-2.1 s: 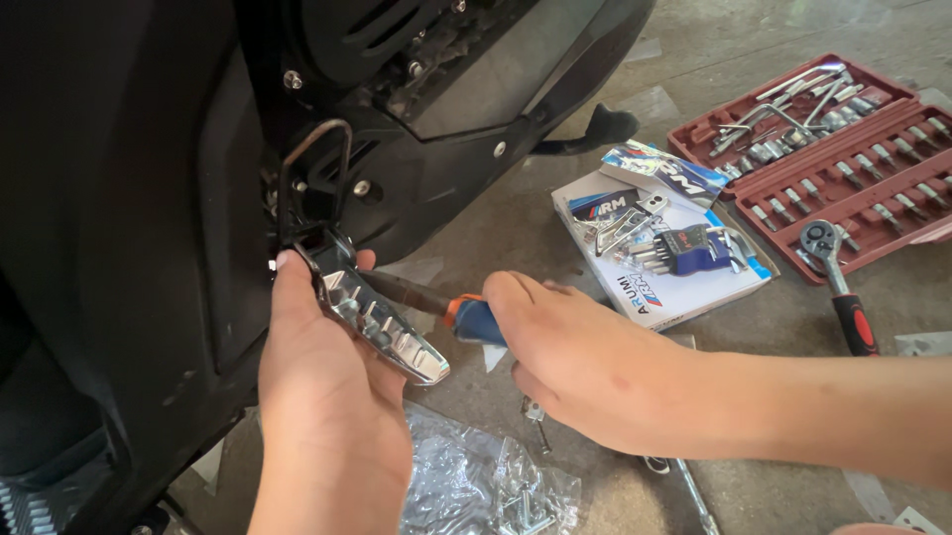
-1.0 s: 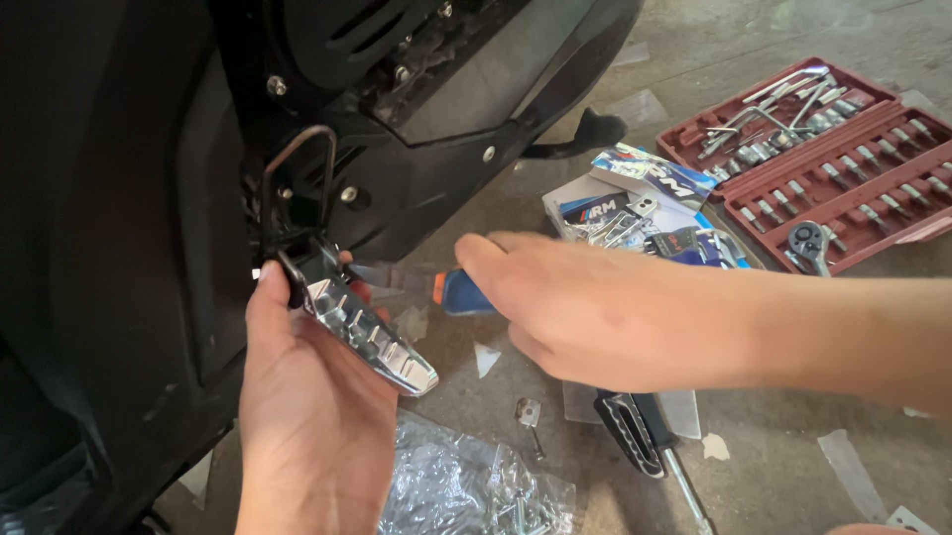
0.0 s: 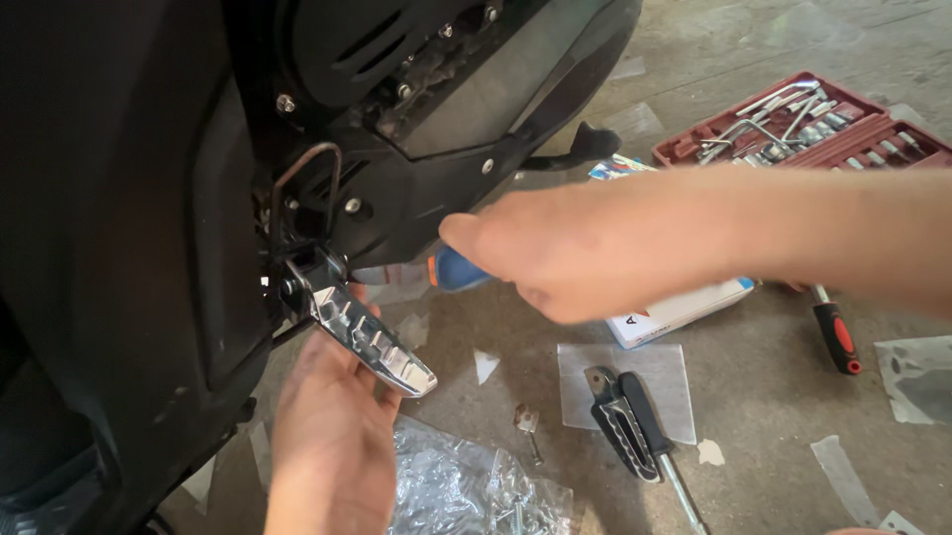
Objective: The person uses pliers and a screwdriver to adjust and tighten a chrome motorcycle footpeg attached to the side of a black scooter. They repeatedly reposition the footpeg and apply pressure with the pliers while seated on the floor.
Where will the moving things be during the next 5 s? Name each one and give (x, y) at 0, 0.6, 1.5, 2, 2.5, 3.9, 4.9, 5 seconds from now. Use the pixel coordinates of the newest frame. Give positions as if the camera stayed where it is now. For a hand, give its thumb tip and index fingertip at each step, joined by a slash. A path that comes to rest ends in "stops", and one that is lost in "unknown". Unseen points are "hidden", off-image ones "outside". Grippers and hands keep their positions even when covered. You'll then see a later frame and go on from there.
blue and orange pliers: (451, 267) (457, 235) (464, 278) (462, 282) (467, 287) (471, 301) stops
chrome footpeg: (367, 334) (363, 329) (351, 321) stops
left hand: (334, 324)/(351, 297) (326, 324)/(345, 315) (340, 282)/(337, 269) (340, 289)/(336, 264) (263, 313)/(324, 279) (263, 267)/(334, 270) (253, 274)/(326, 257) (251, 274)/(325, 255)
right hand: (529, 285)/(477, 262) (517, 244)/(465, 248) (531, 293)/(459, 304) (529, 302)/(460, 315) (532, 301)/(467, 313) (532, 330)/(461, 332) (513, 339)/(498, 312) (512, 336)/(498, 310)

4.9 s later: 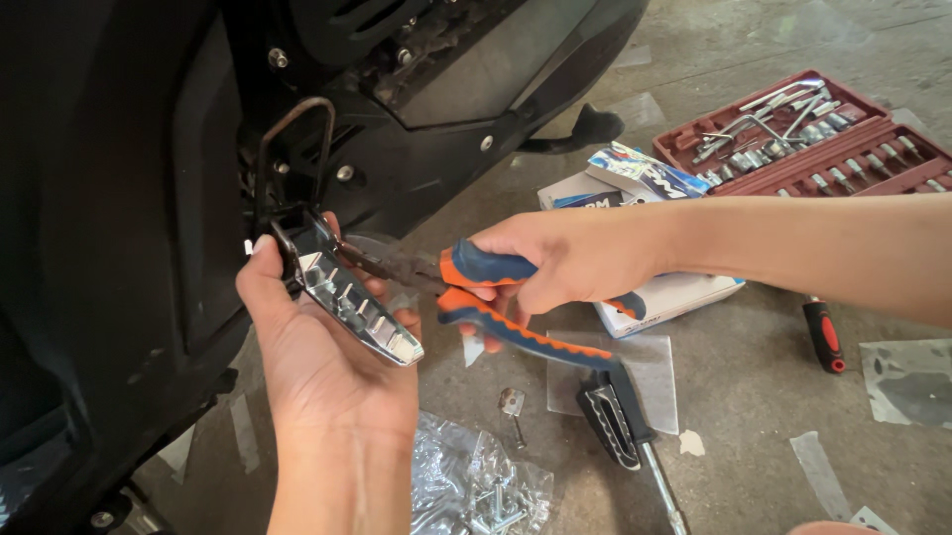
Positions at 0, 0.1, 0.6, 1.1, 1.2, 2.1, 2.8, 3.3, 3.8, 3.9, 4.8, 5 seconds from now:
blue and orange pliers: (473, 285) (474, 284) (478, 267) (475, 266) (473, 266) (474, 262) (519, 318) (484, 241) (472, 234) (473, 235) (456, 258) (457, 277)
chrome footpeg: (354, 302) (356, 301) (353, 297) (353, 297) (352, 299) (355, 294) (365, 297) (370, 294) (368, 291) (369, 293) (338, 286) (335, 288)
left hand: (259, 241)/(334, 230) (258, 241)/(333, 228) (256, 237)/(329, 226) (259, 237)/(325, 227) (256, 239)/(325, 230) (259, 232)/(329, 221) (275, 237)/(339, 238) (275, 231)/(368, 267) (272, 231)/(366, 263) (276, 230)/(367, 256) (265, 232)/(339, 260) (263, 233)/(337, 261)
right hand: (519, 324)/(506, 296) (518, 322)/(506, 295) (542, 298)/(488, 312) (540, 293)/(499, 290) (538, 290)/(483, 301) (539, 292)/(505, 277) (580, 377)/(518, 358) (515, 297)/(473, 268) (497, 283)/(466, 253) (496, 276)/(468, 245) (472, 305)/(445, 291) (462, 314)/(455, 317)

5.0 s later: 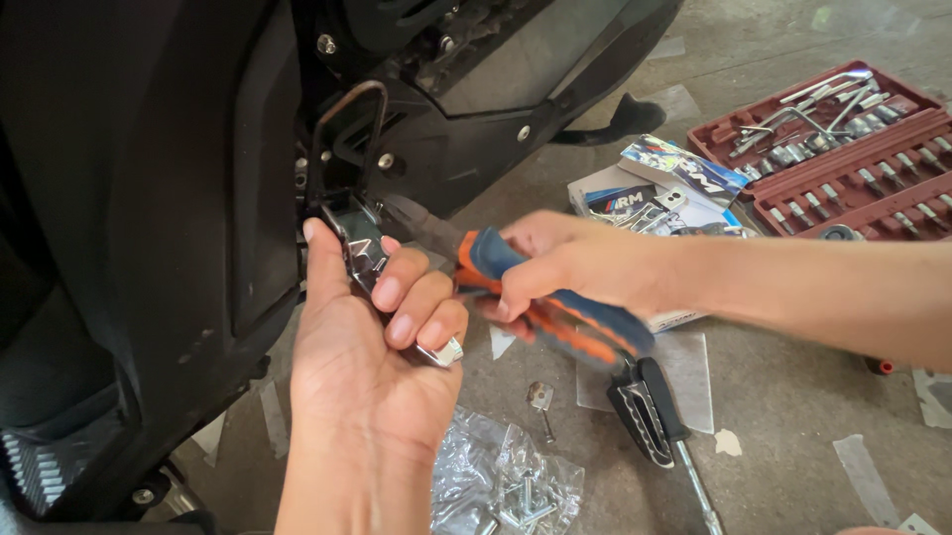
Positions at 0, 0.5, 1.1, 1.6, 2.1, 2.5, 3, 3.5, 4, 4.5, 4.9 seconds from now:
blue and orange pliers: (498, 270) (496, 278) (502, 255) (508, 237) (509, 226) (503, 227) (526, 222) (576, 265) (578, 265) (613, 245) (588, 230)
chrome footpeg: (384, 281) (385, 278) (408, 286) (420, 297) stops
black-handled screwdriver: (677, 437) (677, 437) (677, 437) (677, 437) (677, 437) (696, 460) (428, 374) (262, 207) (326, 223) (462, 302) (474, 285)
black footpeg: (640, 412) (640, 412) (640, 412) (640, 412) (617, 409) (603, 407) (621, 427) stops
left hand: (304, 223)/(380, 253) (308, 223)/(385, 252) (351, 271)/(396, 234) (572, 368)/(572, 358) (663, 444)/(681, 385) (723, 448)/(709, 429) (391, 452)/(410, 362) (269, 236)/(302, 177) (294, 259)/(295, 244) (458, 311)/(476, 307) (460, 270)/(469, 271)
right hand: (504, 308)/(495, 312) (494, 311)/(480, 316) (515, 295)/(488, 234) (525, 277)/(480, 209) (541, 257)/(485, 209) (538, 259)/(481, 210) (562, 251)/(503, 213) (578, 293)/(538, 292) (576, 299)/(544, 285) (599, 264)/(563, 255) (580, 247)/(534, 231)

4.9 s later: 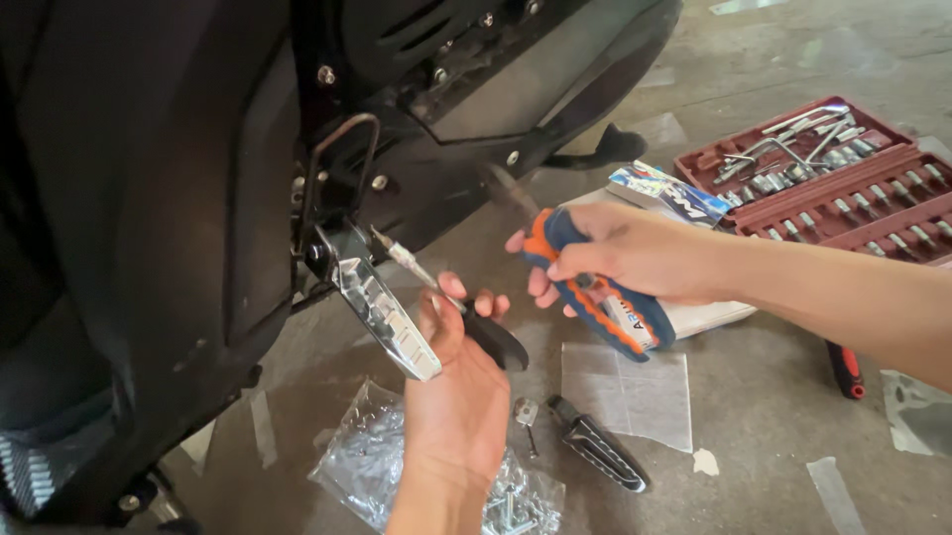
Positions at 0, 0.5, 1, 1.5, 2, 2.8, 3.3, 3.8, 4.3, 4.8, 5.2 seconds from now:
blue and orange pliers: (570, 256) (564, 294) (540, 304) (511, 253) (493, 249) (469, 255) (468, 274) (464, 275) (475, 263) (478, 263) (473, 255)
black-handled screwdriver: (458, 308) (454, 300) (434, 293) (424, 312) (403, 317) (414, 319) (395, 312) (390, 316) (402, 317) (421, 379) (421, 387)
left hand: (445, 293)/(454, 293) (440, 293)/(446, 289) (360, 291)/(421, 278) (261, 290)/(365, 251) (290, 245)/(381, 274) (295, 244)/(378, 263) (296, 240)/(371, 256) (295, 238)/(366, 256) (291, 249)/(382, 258) (334, 304)/(390, 277) (358, 239)/(374, 246)
right hand: (561, 272)/(520, 256) (554, 278)/(544, 286) (553, 288)/(525, 274) (543, 301)/(513, 265) (544, 287)/(522, 243) (534, 299)/(483, 249) (519, 315)/(499, 283) (515, 319)/(471, 288) (520, 295)/(486, 258) (531, 294)/(478, 263) (521, 287)/(481, 244)

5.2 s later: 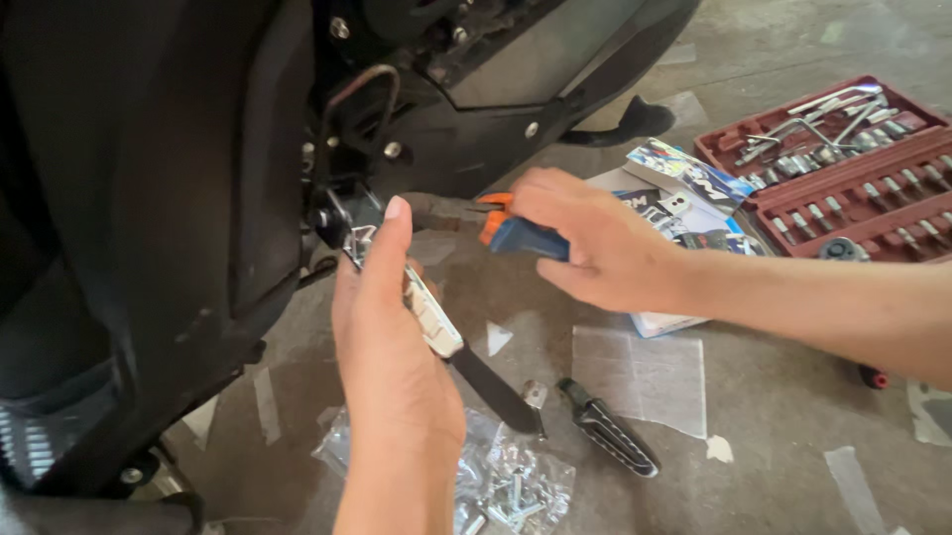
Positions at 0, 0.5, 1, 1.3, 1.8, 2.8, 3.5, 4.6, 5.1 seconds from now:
blue and orange pliers: (509, 226) (539, 237) (643, 316) (709, 277) (723, 379) stops
chrome footpeg: (414, 297) (414, 291) (392, 282) (400, 286) (400, 286) (403, 296) (407, 296) stops
black-handled screwdriver: (464, 361) (476, 369) (474, 373) (558, 388) (600, 393) stops
left hand: (381, 209)/(394, 218) (339, 219)/(407, 212) (384, 255)/(400, 207) (473, 289)/(494, 294) (545, 332)/(531, 293) (316, 222)/(380, 227) (315, 224)/(388, 235) (310, 227)/(400, 237) (322, 222)/(401, 228)
right hand: (543, 267)/(503, 221) (569, 281)/(523, 237) (655, 348)/(587, 305) (706, 309)/(679, 264) (503, 237)/(476, 232) (407, 234)/(397, 233) (409, 242)/(393, 236) (415, 235)/(397, 233) (418, 230)/(402, 236)

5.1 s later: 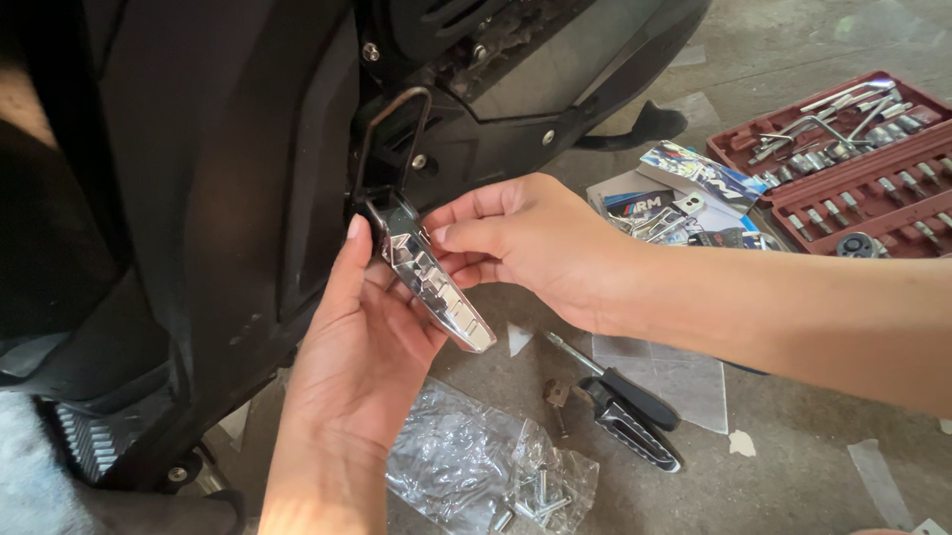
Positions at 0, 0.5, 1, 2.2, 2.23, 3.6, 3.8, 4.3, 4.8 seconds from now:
left hand: (354, 221)/(426, 226) (357, 221)/(411, 234) (382, 254)/(439, 270) (424, 273)/(435, 247) (424, 265)/(434, 242) (424, 261)/(433, 243) (425, 260)/(432, 242) (430, 257)/(421, 238) (416, 258)/(427, 248)

